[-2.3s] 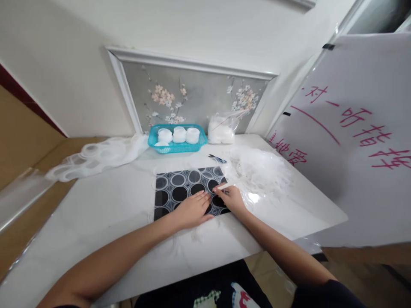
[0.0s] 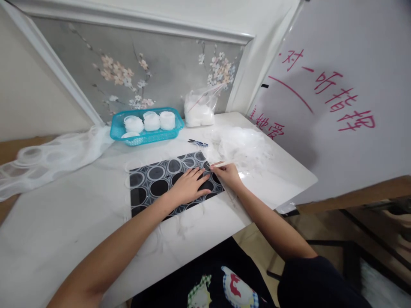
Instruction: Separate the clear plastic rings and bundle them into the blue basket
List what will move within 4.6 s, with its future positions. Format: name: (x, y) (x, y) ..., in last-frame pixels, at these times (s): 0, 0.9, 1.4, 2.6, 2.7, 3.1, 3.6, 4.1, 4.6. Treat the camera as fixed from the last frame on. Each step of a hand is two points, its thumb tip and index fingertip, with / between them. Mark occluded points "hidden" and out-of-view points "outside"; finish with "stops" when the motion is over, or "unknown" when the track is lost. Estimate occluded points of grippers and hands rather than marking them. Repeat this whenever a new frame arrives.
white pen-shaped craft knife: (220, 165) (220, 167) (263, 127) (216, 172) (216, 179) (216, 186) (209, 155) (219, 150) (215, 150)
left hand: (211, 191)/(209, 175) (211, 192)/(210, 175) (210, 193)/(210, 177) (132, 154)/(127, 154) (129, 157)/(123, 156) (126, 158)/(118, 161) (158, 189)/(168, 182) (167, 202)/(162, 214) (167, 201)/(163, 212)
right hand: (211, 167)/(210, 168) (212, 168)/(211, 170) (233, 128)/(230, 134) (167, 255)/(170, 250) (166, 256)/(171, 252) (163, 267)/(155, 268) (225, 176)/(209, 188) (224, 137)/(202, 164) (223, 139)/(174, 167)

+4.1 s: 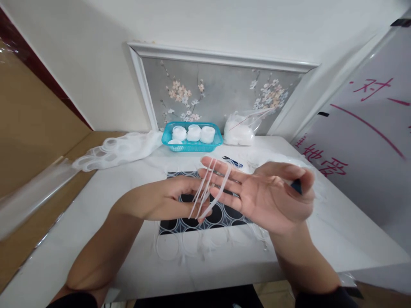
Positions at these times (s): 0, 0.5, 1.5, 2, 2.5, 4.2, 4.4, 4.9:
white pen-shaped craft knife: (296, 184) (293, 184) (223, 183) (234, 185) (241, 186) hidden (214, 218) (309, 157)
clear plastic sheet of die-cut rings: (207, 214) (207, 214) (207, 214) (207, 214) (207, 214) (203, 211) (198, 191) (179, 147)
bunch of translucent plastic rings: (210, 190) (210, 189) (177, 172) (176, 131) (176, 133) (176, 130) stops
left hand: (213, 214)/(206, 224) (213, 213)/(207, 222) (184, 156)/(202, 166) (181, 127)/(178, 127) (182, 128)/(180, 128) (248, 204)/(234, 202) (248, 141)/(233, 151) outside/(99, 3)
right hand: (310, 175)/(267, 191) (306, 176)/(238, 186) (212, 193)/(212, 200) unknown

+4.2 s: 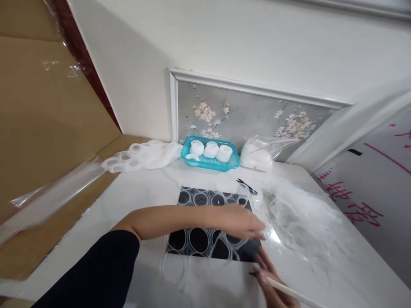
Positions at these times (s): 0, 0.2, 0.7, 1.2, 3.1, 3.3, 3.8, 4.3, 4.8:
white pen-shaped craft knife: hidden (228, 248) (346, 215) (304, 181) (279, 234) (280, 235) stops
clear plastic sheet of die-cut rings: (212, 231) (213, 213) (204, 170) (212, 218) stops
left hand: (264, 240)/(249, 234) (276, 180)/(259, 187) (168, 25)/(174, 62) (185, 160)/(177, 166) (215, 141)/(212, 140) (214, 140)/(210, 140) (211, 137)/(208, 140) (193, 155)/(192, 157) (196, 147)/(194, 149)

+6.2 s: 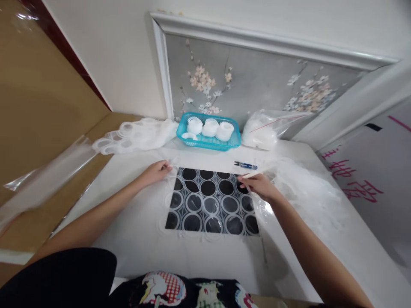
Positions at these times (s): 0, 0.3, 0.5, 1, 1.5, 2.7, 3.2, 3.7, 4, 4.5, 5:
white pen-shaped craft knife: (253, 174) (262, 168) (279, 166) (205, 178) (197, 178) (221, 184) (248, 172) (237, 189) (230, 199) (253, 193) (294, 176)
clear plastic sheet of die-cut rings: (211, 201) (212, 194) (212, 182) stops
left hand: (174, 168)/(167, 171) (178, 146)/(172, 148) (183, 143)/(181, 144) (180, 206)/(187, 202) (182, 209)/(189, 201) (189, 221)/(196, 203) (188, 223)/(194, 203) (209, 225)/(213, 204) (210, 226)/(213, 201) (231, 221)/(232, 203) (229, 226)/(231, 203)
right hand: (235, 178)/(237, 180) (249, 167)/(249, 170) (254, 165)/(254, 166) (189, 186)/(189, 184) (182, 185)/(181, 187) (201, 189)/(200, 190) (228, 167)/(225, 167) (220, 189)/(218, 191) (225, 185)/(220, 185) (238, 192)/(235, 194) (268, 175)/(261, 174)

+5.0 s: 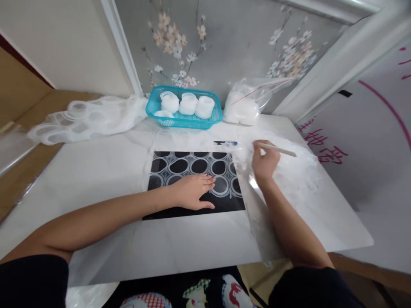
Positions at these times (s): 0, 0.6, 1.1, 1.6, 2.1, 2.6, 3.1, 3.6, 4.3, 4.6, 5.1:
white pen-shaped craft knife: (275, 149) (263, 169) (303, 140) (271, 189) (268, 199) (248, 191) (257, 171) (227, 192) (201, 189) (203, 185) (221, 138)
left hand: (214, 209)/(214, 186) (232, 204)/(233, 186) (231, 212)/(235, 191) (234, 223)/(237, 199) (235, 228)/(238, 198) (219, 237)/(219, 207) (219, 239)/(219, 205) (201, 238)/(200, 209) (186, 238)/(185, 211) (180, 233)/(180, 209) (178, 243)/(178, 212)
right hand: (250, 152)/(243, 152) (239, 171)/(236, 172) (287, 140)/(286, 145) (246, 188)/(243, 190) (259, 177)/(253, 176) (221, 194)/(217, 194) (247, 168)/(239, 170) (203, 195)/(199, 196) (180, 194)/(176, 197) (181, 193)/(179, 195) (194, 150)/(185, 151)

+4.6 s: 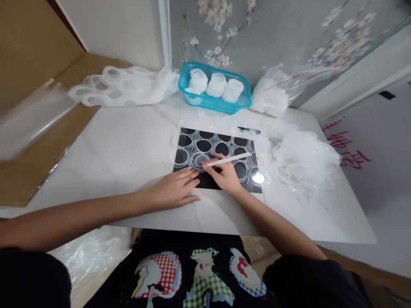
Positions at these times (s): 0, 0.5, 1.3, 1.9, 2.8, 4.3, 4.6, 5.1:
white pen-shaped craft knife: (227, 160) (254, 116) (206, 151) (252, 102) (244, 155) (244, 152) (198, 136) (196, 138)
left hand: (200, 199)/(199, 180) (199, 206)/(198, 182) (188, 195)/(187, 177) (186, 192)/(184, 179) (221, 158)/(218, 160) (183, 152)/(184, 151) (180, 163)/(187, 160) (183, 168)/(190, 162)
right hand: (204, 165)/(201, 166) (223, 125)/(213, 126) (183, 161)/(181, 163) (222, 113)/(216, 114) (226, 160)/(222, 162) (222, 154)/(219, 157) (188, 142)/(186, 145) (183, 145)/(182, 147)

